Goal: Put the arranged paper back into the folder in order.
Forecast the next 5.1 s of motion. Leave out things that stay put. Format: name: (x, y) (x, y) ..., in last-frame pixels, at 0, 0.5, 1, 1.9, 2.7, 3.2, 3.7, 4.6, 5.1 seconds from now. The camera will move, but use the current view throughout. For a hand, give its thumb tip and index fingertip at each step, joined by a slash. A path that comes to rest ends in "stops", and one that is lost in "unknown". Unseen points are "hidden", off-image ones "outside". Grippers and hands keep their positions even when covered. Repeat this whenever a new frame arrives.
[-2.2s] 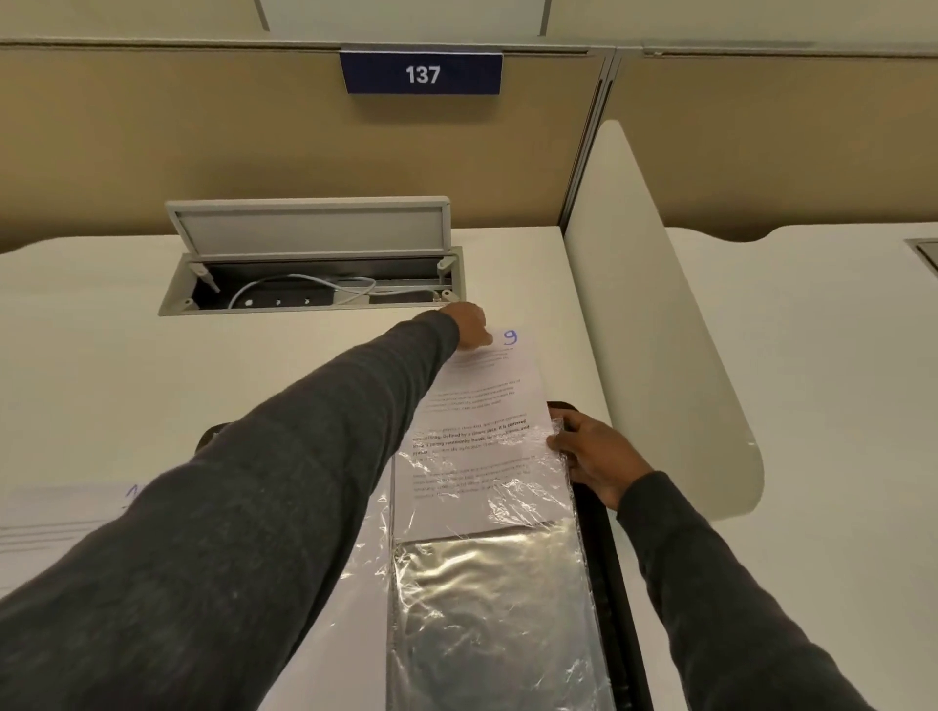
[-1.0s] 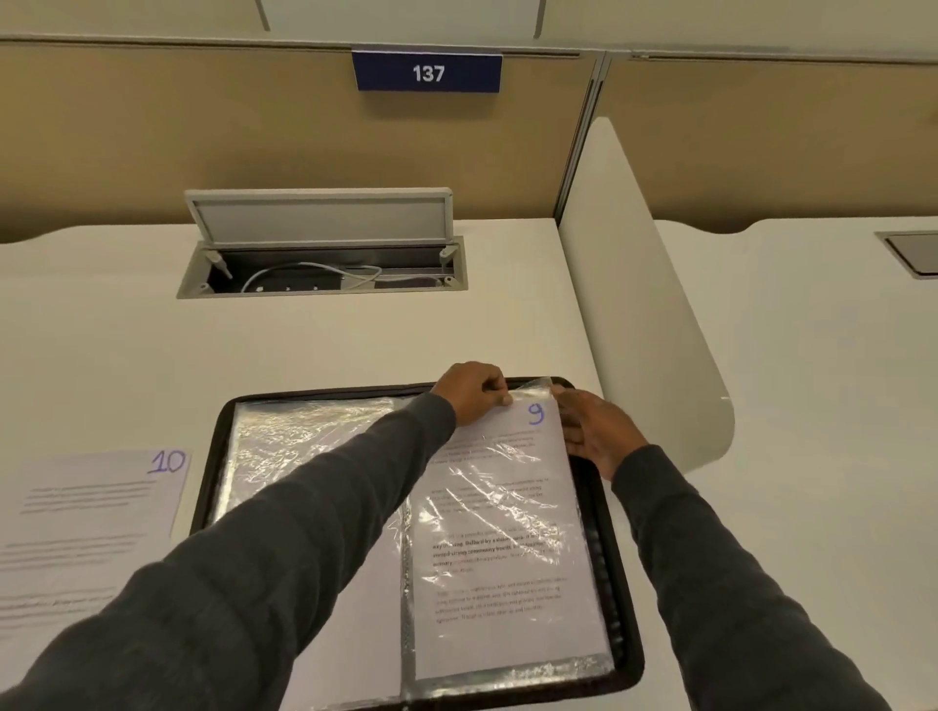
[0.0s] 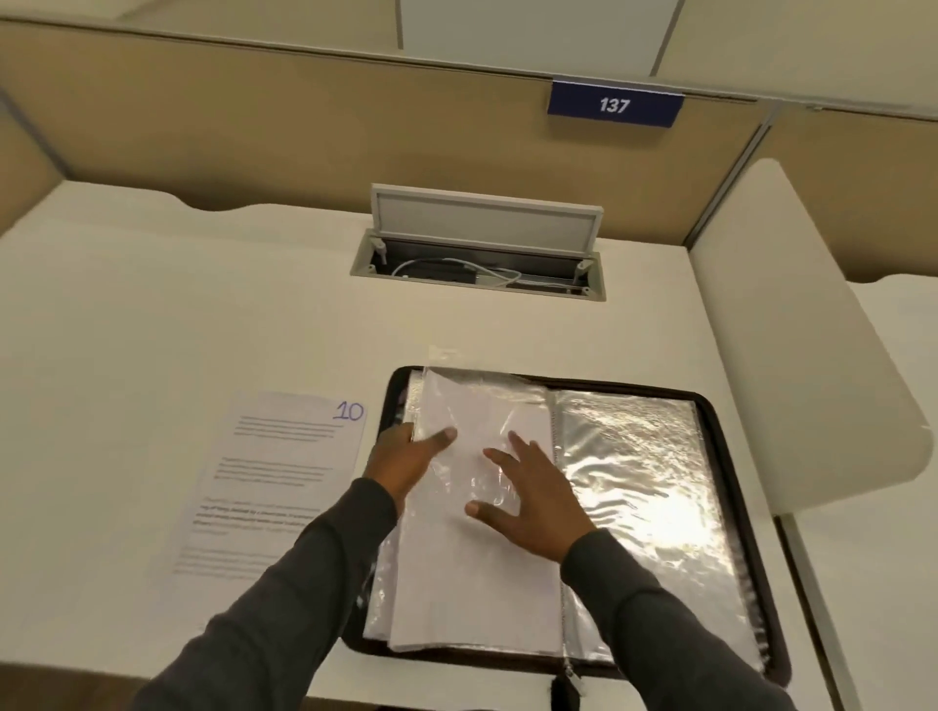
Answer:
white paper sheet numbered 9: (472, 513) (441, 510) (379, 475) stops
white paper sheet numbered 10: (264, 498) (264, 498) (264, 498) (218, 459) (539, 331) (595, 347) (594, 333) (602, 290) (612, 271)
left hand: (453, 426)/(450, 432) (380, 453)/(363, 466) (274, 438)/(270, 441) (155, 425)/(140, 436) (509, 315)/(508, 302) (516, 385)/(528, 378) (540, 376)/(531, 380) (554, 387)/(548, 392) (575, 395)/(587, 377)
right hand: (469, 505)/(485, 450) (419, 514)/(459, 444) (354, 500)/(400, 433) (372, 488)/(409, 427) (617, 317)/(594, 312) (665, 324)/(661, 317) (666, 311)/(660, 301) (671, 285)/(668, 271) (672, 278)/(675, 264)

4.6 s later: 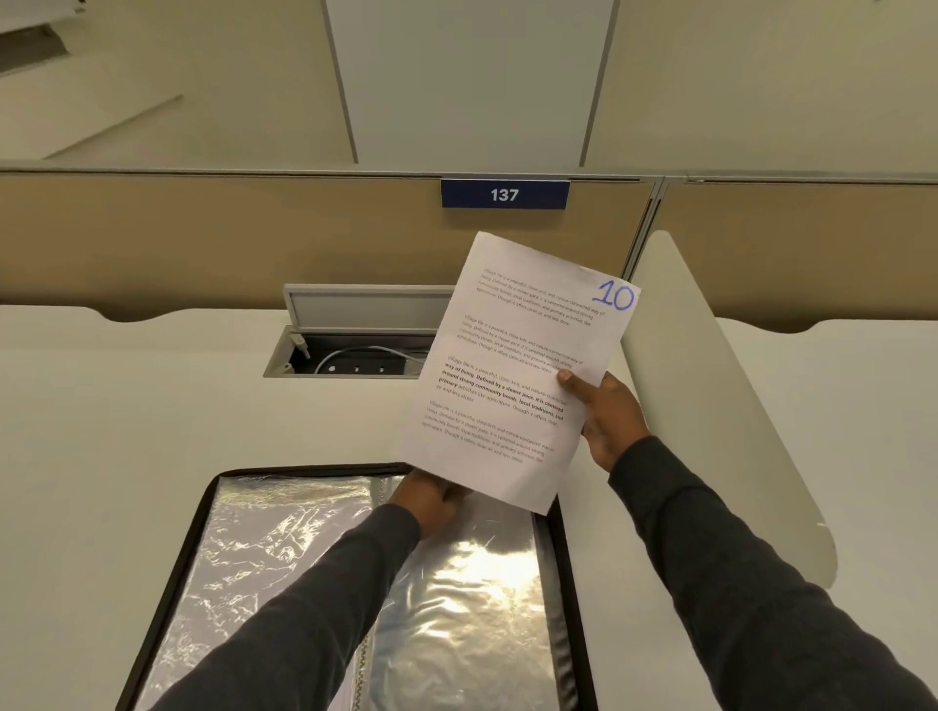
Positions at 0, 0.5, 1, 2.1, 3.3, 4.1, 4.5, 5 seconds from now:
white paper sheet numbered 10: (516, 372) (525, 352) (503, 335) (476, 422) (455, 463) (454, 490) (450, 458) (451, 451)
left hand: (459, 491)/(456, 495) (480, 500)/(496, 475) (460, 489)/(461, 491) (440, 479)/(443, 477) (482, 456)/(476, 460) (474, 401)/(456, 367) (447, 356)/(452, 362) (444, 353)/(455, 357)
right hand: (558, 376)/(559, 359) (562, 368)/(567, 350) (534, 366)/(543, 358) (507, 415)/(511, 402) (486, 445)/(489, 432) (488, 437)/(491, 451) (501, 479)/(497, 468) (504, 485)/(514, 492)

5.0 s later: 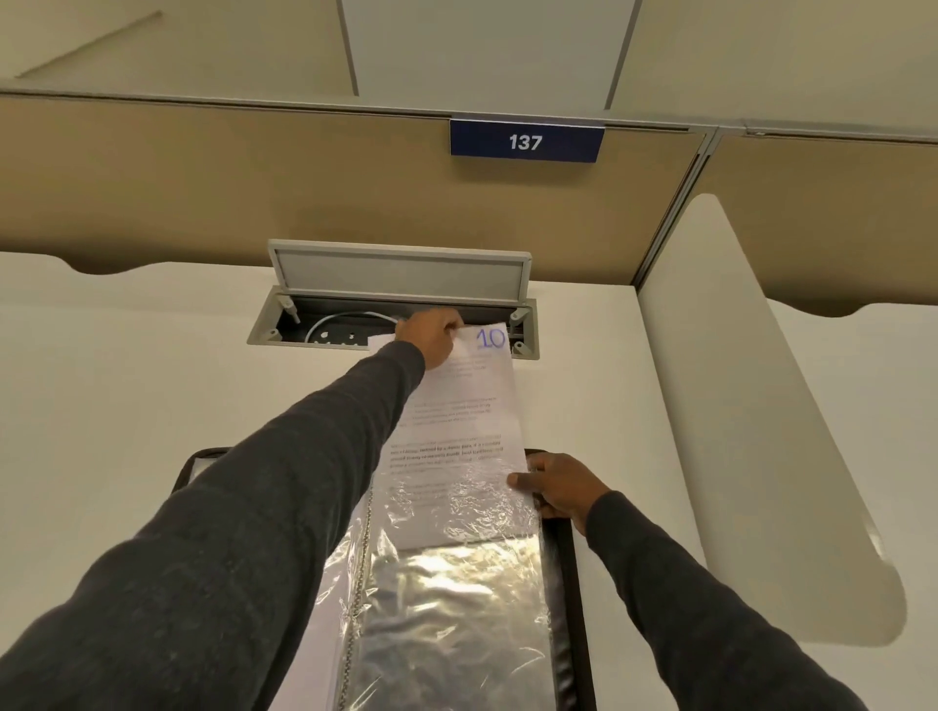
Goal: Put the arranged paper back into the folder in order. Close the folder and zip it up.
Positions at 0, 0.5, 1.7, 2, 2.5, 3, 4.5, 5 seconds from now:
white paper sheet numbered 9: (322, 623) (322, 623) (322, 623) (322, 623) (225, 660) (311, 682) hidden hidden
white paper sheet numbered 10: (451, 437) (453, 542) (460, 637) (460, 637) (460, 637) (460, 637) hidden hidden
left hand: (447, 328)/(459, 333) (472, 421)/(478, 416) (292, 580)/(245, 554) (215, 636)/(138, 634) (153, 625)/(165, 626) (326, 650)/(335, 610) (398, 645)/(429, 634) (220, 624)/(205, 611)
right hand: (508, 480)/(518, 487) (515, 477)/(512, 468) (530, 579)/(541, 580) (526, 608)/(544, 595) (520, 618)/(528, 609) (555, 618)/(552, 609) (574, 605)/(561, 610) (564, 618)/(584, 601)

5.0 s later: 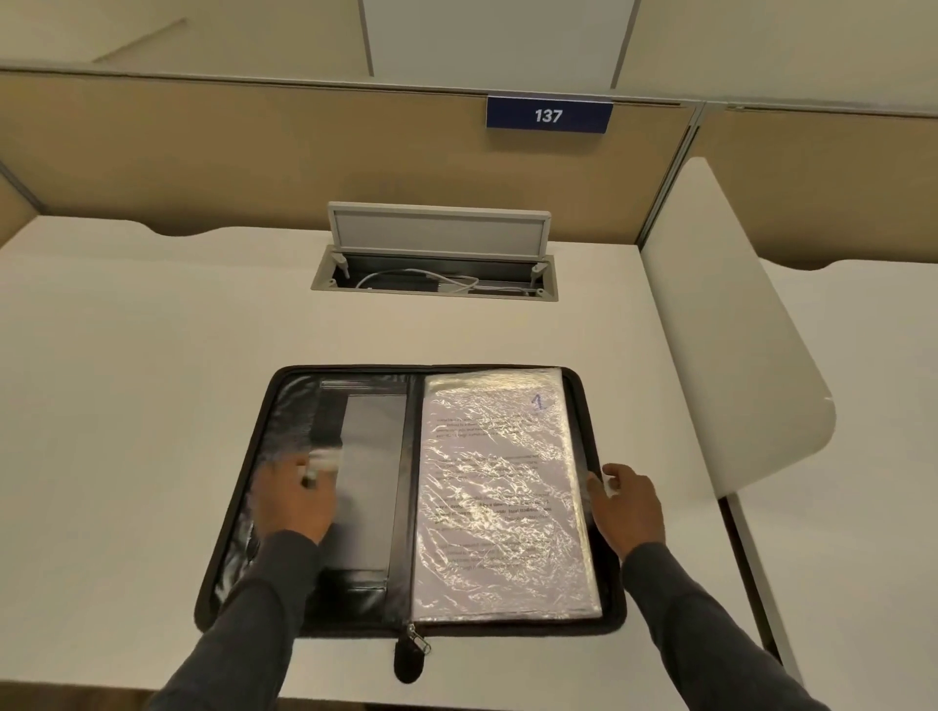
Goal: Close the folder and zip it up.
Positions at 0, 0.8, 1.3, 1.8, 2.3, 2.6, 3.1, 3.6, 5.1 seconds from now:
black zip folder with blue stripe: (413, 495) (375, 482) (355, 466) (356, 446) (362, 422) (316, 426) (282, 407) (312, 403) (238, 415)
left hand: (323, 476)/(309, 470) (192, 462)/(170, 482) (284, 387)/(281, 409) (365, 448)/(380, 437) (109, 460)/(112, 453) (169, 506)/(190, 502) (200, 499)/(220, 505) (228, 514)/(251, 507) (321, 506)/(299, 437)
right hand: (587, 475)/(601, 470) (537, 454)/(558, 452) (475, 401)/(476, 407) (371, 427)/(399, 388) (434, 401)/(432, 392) (402, 397)/(399, 409) (262, 406)/(280, 420) (212, 540)/(255, 527) (311, 483)/(311, 497)

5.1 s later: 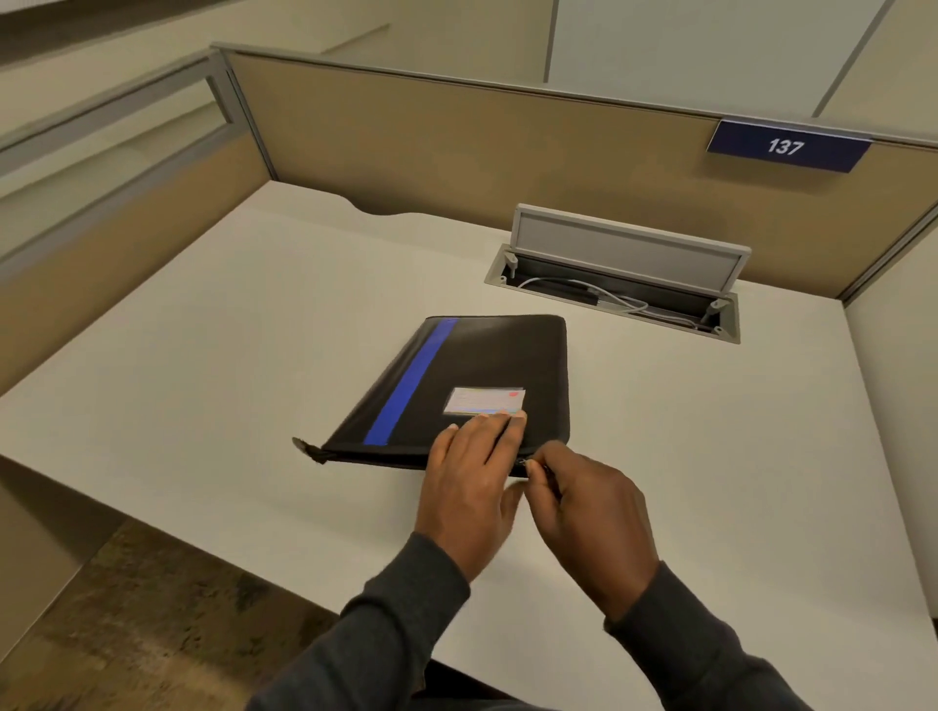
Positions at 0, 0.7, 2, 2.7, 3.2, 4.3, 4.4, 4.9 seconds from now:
black zip folder with blue stripe: (469, 388) (455, 388) (508, 352) (528, 386) (528, 384) (461, 365) (483, 367) (440, 399)
left hand: (523, 493)/(518, 423) (495, 427)/(506, 404) (518, 333)/(507, 351) (551, 453)/(545, 445) (527, 461)/(521, 442) (486, 444)/(481, 390) (473, 466)/(480, 399) (457, 410)/(440, 397)
right hand: (532, 470)/(537, 484) (579, 420)/(574, 442) (558, 325)/(564, 348) (657, 415)/(651, 429) (665, 414)/(660, 422) (503, 378)/(499, 389) (520, 339)/(516, 352) (540, 324)/(534, 340)

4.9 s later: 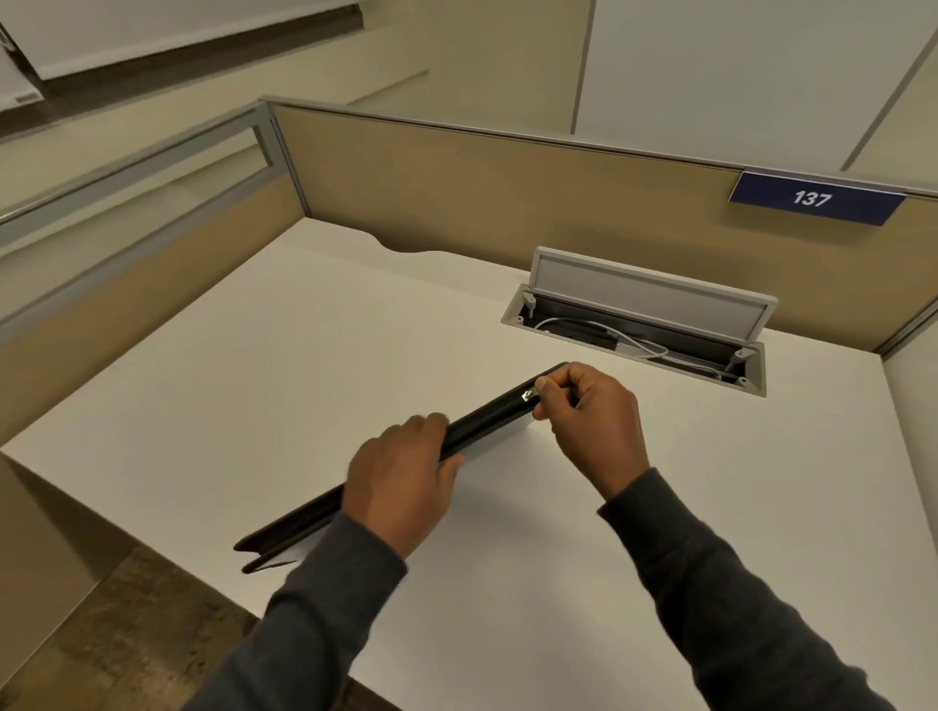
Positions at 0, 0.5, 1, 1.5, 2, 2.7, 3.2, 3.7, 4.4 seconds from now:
black zip folder with blue stripe: (440, 452) (442, 462) (451, 449) (452, 425) (476, 463) (520, 488) (487, 456) (433, 430) (433, 436)
left hand: (457, 463)/(441, 449) (459, 431)/(445, 444) (447, 408)/(442, 421) (443, 390)/(438, 403) (538, 496)/(535, 486) (425, 487)/(412, 523) (410, 471)/(394, 486) (371, 443)/(351, 440) (363, 463)/(346, 466)
right hand: (544, 379)/(538, 395) (603, 384)/(592, 397) (606, 408)/(599, 421) (605, 411)/(596, 420) (551, 458)/(527, 457) (622, 466)/(592, 471) (542, 494)/(560, 478) (469, 461)/(500, 456) (446, 477)/(500, 457)

